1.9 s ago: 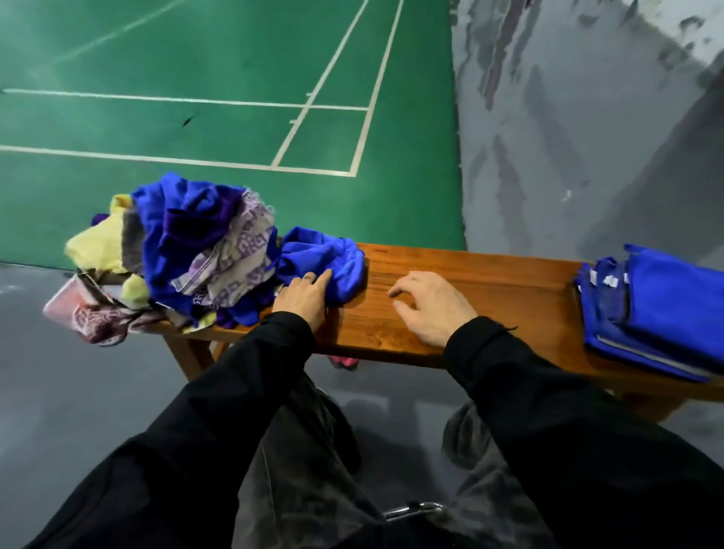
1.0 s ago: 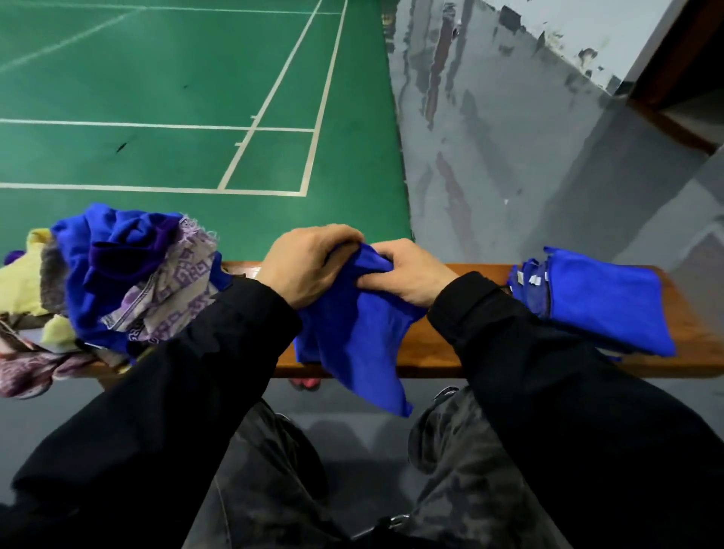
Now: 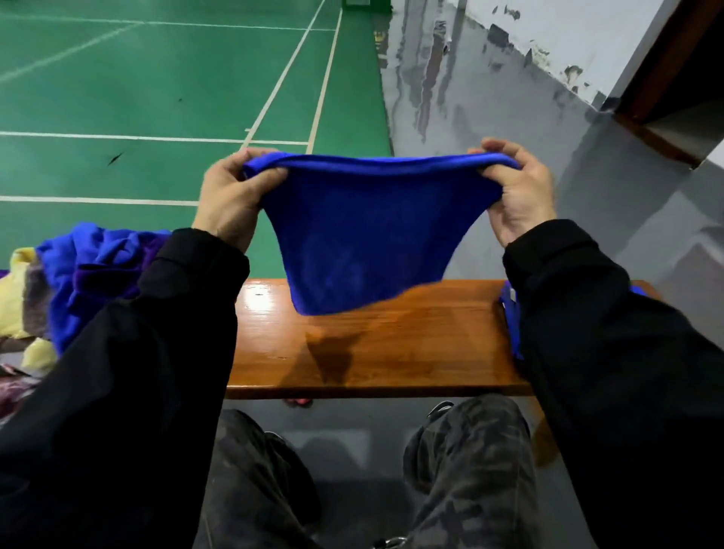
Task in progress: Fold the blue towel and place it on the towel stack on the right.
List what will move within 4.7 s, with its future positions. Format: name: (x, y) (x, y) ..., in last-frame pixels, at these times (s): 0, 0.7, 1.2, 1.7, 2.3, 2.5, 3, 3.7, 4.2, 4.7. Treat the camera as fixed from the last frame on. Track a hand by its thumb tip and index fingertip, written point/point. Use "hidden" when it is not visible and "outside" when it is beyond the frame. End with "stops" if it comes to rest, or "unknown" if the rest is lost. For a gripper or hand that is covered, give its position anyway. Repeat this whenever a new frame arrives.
blue towel: (371, 226) (372, 329) (376, 334) (372, 315) (373, 315) (370, 331) (382, 327) (397, 343) (399, 346) (401, 335)
left hand: (286, 178)/(285, 166) (307, 386)/(302, 383) (296, 313)/(296, 330) (303, 284)/(298, 297) (340, 392)/(325, 336) (310, 400)/(325, 369) (335, 386)/(346, 362) (382, 358)/(377, 359) (369, 315)/(364, 322) (373, 305)/(363, 312)
right hand: (476, 175)/(480, 153) (440, 368)/(447, 362) (456, 307)/(451, 310) (435, 287)/(443, 304) (366, 369)/(352, 323) (346, 425)/(341, 347) (373, 388)/(346, 351) (423, 354)/(411, 355) (425, 316)/(438, 334) (431, 312)/(437, 325)

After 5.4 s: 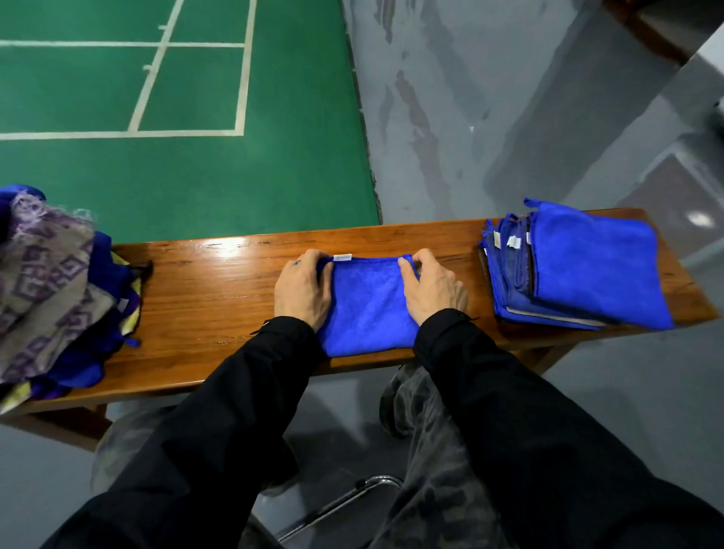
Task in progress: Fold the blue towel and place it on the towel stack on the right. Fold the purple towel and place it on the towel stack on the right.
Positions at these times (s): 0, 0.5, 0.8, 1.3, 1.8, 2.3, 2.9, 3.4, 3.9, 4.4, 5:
blue towel: (369, 306) (362, 302) (374, 302) (597, 241) (569, 248) (591, 261) stops
purple towel: (6, 221) (6, 221) (6, 221) (6, 221) (6, 221) (6, 221) outside (123, 245) (250, 282) (325, 280) (358, 254)
purple patterned towel: (43, 289) (43, 289) (43, 289) (43, 289) (43, 289) (43, 289) (43, 289) (82, 366) (79, 343) outside outside
left hand: (328, 264)/(325, 259) (326, 290)/(317, 284) (333, 272)/(301, 224) (571, 219)/(563, 190) (577, 245)/(562, 223) (291, 255)/(290, 238) outside (105, 268)/(103, 261) (158, 364)/(118, 330) (274, 326)/(250, 277) (388, 346)/(344, 284)
right hand: (406, 258)/(416, 269) (387, 273)/(399, 280) (404, 261)/(422, 233) (670, 203)/(706, 183) (581, 252)/(586, 222) (307, 257)/(298, 229) (101, 329)/(83, 312) (164, 303)/(146, 278) (310, 270)/(308, 261) (325, 232)/(295, 223) (367, 197)/(371, 204)

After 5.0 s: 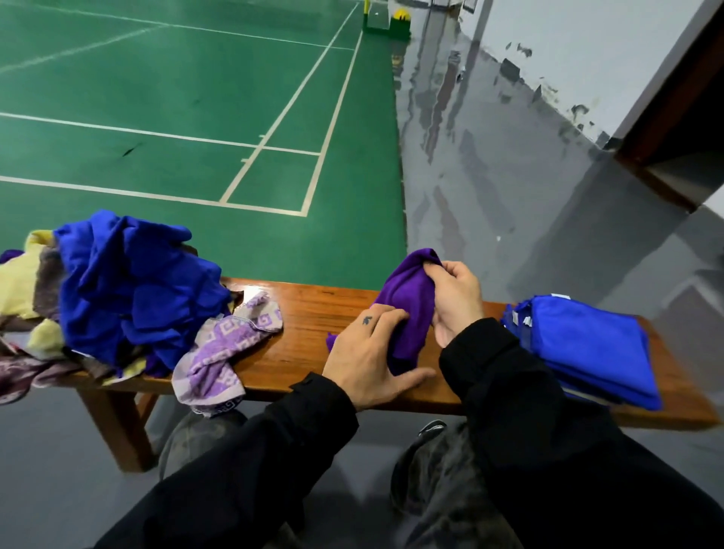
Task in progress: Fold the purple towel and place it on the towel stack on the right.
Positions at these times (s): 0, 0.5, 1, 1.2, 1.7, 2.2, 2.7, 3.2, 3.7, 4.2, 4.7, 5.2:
purple towel: (409, 303) (392, 315) (366, 324) (366, 307) (394, 282) (386, 355) (375, 329) (372, 324) (386, 330) (417, 351) (441, 360) (436, 339)
left hand: (430, 363)/(403, 316) (375, 273)/(387, 287) (380, 242)/(384, 243) (329, 192)/(337, 210) (286, 252)/(287, 276) (300, 348)/(302, 364) (295, 311)/(294, 324) (301, 317)/(290, 307) (328, 404)/(334, 392) (376, 407)/(385, 393) (401, 359)/(404, 364) (401, 314)/(392, 320)
right hand: (425, 262)/(427, 267) (408, 273)/(418, 261) (399, 318)/(402, 307) (411, 313)/(422, 315) (486, 305)/(488, 292) (476, 355)/(469, 350) (445, 300)/(443, 308) (436, 299)/(454, 296) (344, 429)/(334, 356) (402, 418)/(385, 398) (442, 373)/(437, 386) (450, 335)/(460, 358)

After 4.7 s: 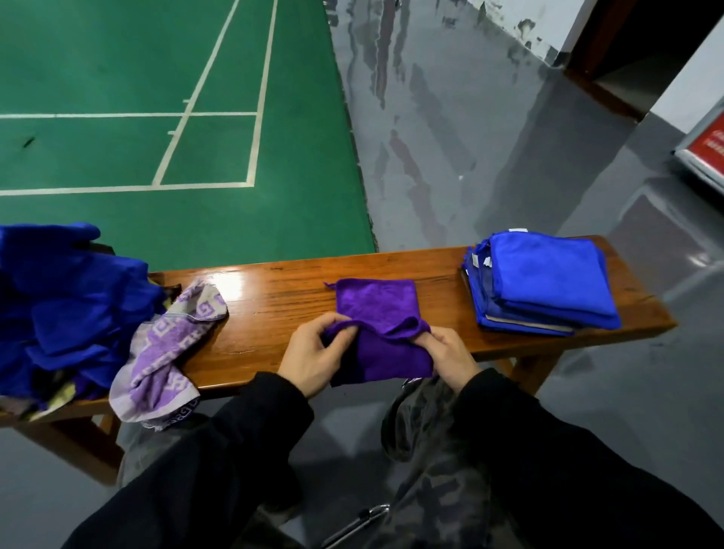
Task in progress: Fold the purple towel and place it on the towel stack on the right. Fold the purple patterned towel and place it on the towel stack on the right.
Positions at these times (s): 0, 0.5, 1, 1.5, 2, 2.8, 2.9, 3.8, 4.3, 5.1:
purple towel: (379, 331) (379, 320) (378, 321) (509, 247) (549, 252) (557, 269) stops
purple patterned towel: (164, 353) (164, 353) (164, 353) (164, 353) (164, 353) (164, 353) (197, 323) (265, 311) (312, 297) (247, 259)
left hand: (355, 328)/(359, 332) (355, 277)/(348, 285) (354, 305)/(335, 301) (485, 223)/(484, 195) (538, 258)/(533, 241) (171, 353)/(147, 311) (172, 353)/(174, 302) (238, 271)/(229, 267) (249, 229)/(257, 217) (254, 181)/(264, 178)
right hand: (402, 333)/(398, 347) (409, 290)/(422, 311) (404, 298)/(414, 300) (552, 213)/(579, 199) (547, 265)/(544, 243) (292, 338)/(283, 325) (286, 342)/(279, 331) (280, 279)/(276, 260) (347, 241)/(338, 230) (256, 264)/(275, 164)

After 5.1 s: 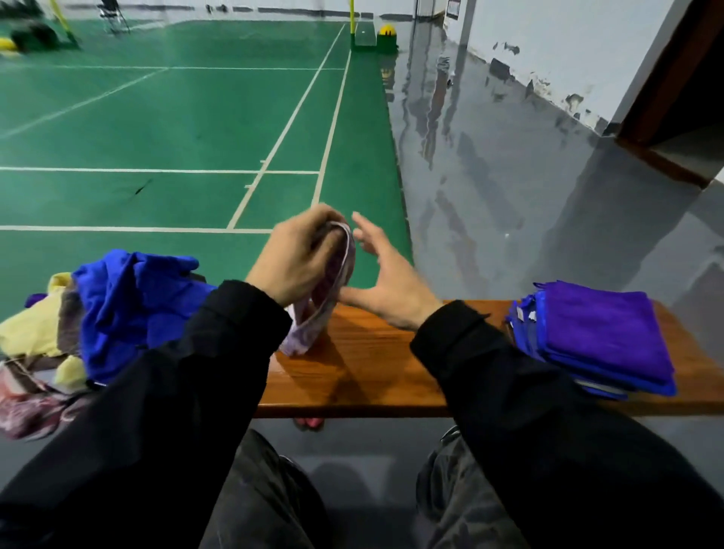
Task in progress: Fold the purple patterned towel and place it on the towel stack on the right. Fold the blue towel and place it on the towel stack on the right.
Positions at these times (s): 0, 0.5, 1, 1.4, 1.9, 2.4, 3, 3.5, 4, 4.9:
purple patterned towel: (322, 292) (332, 311) (393, 306) (388, 364) (381, 349) (384, 344) (402, 366) (420, 362) (424, 356) (648, 276)
left hand: (337, 232)/(344, 230) (304, 251)/(307, 251) (331, 325)/(337, 316) (339, 375)/(341, 377) (337, 325)/(331, 323) (349, 415)/(348, 379) (360, 430)/(371, 399) (387, 357)/(384, 363) (393, 345)/(378, 355) (554, 283)/(534, 266)
right hand: (329, 297)/(351, 220) (401, 276)/(394, 282) (469, 337)/(452, 322) (439, 367)/(436, 368) (418, 309)/(430, 323) (381, 392)/(366, 354) (409, 402)/(399, 396) (450, 363)/(467, 384) (453, 351)/(465, 363) (640, 276)/(669, 282)

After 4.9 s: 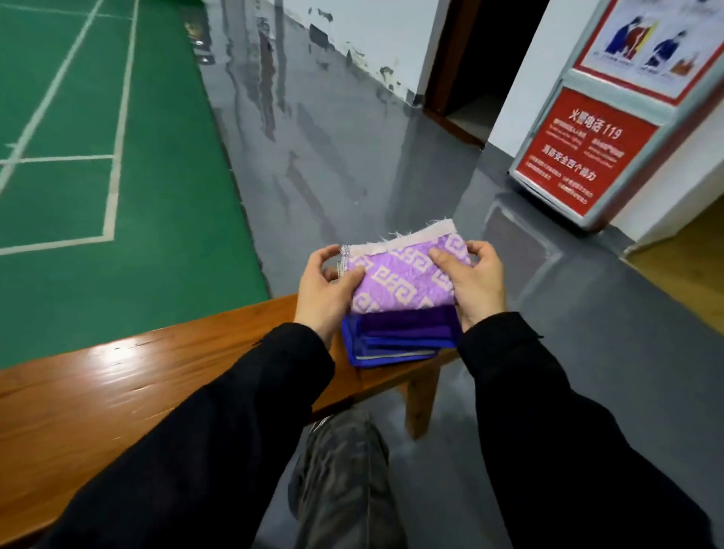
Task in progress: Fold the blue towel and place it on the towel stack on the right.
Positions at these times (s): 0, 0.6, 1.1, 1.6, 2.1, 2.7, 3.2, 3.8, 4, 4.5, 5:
purple patterned towel: (402, 272) (227, 455) stops
blue towel: outside outside outside outside outside (170, 352) (203, 364) (174, 332) (171, 334) (119, 255) (194, 399)
left hand: (361, 269)/(342, 252) (356, 281)/(362, 273) outside outside outside (106, 322)/(98, 300) (45, 323)/(63, 314) outside outside outside (51, 544)/(57, 545)
right hand: (427, 250)/(451, 249) (371, 295)/(368, 288) (133, 412)/(127, 413) (100, 449)/(95, 449) outside (109, 279)/(107, 296) (104, 298)/(111, 295) (235, 255)/(231, 260) (264, 256)/(256, 255) (267, 203)/(269, 178) (289, 416)/(283, 399)

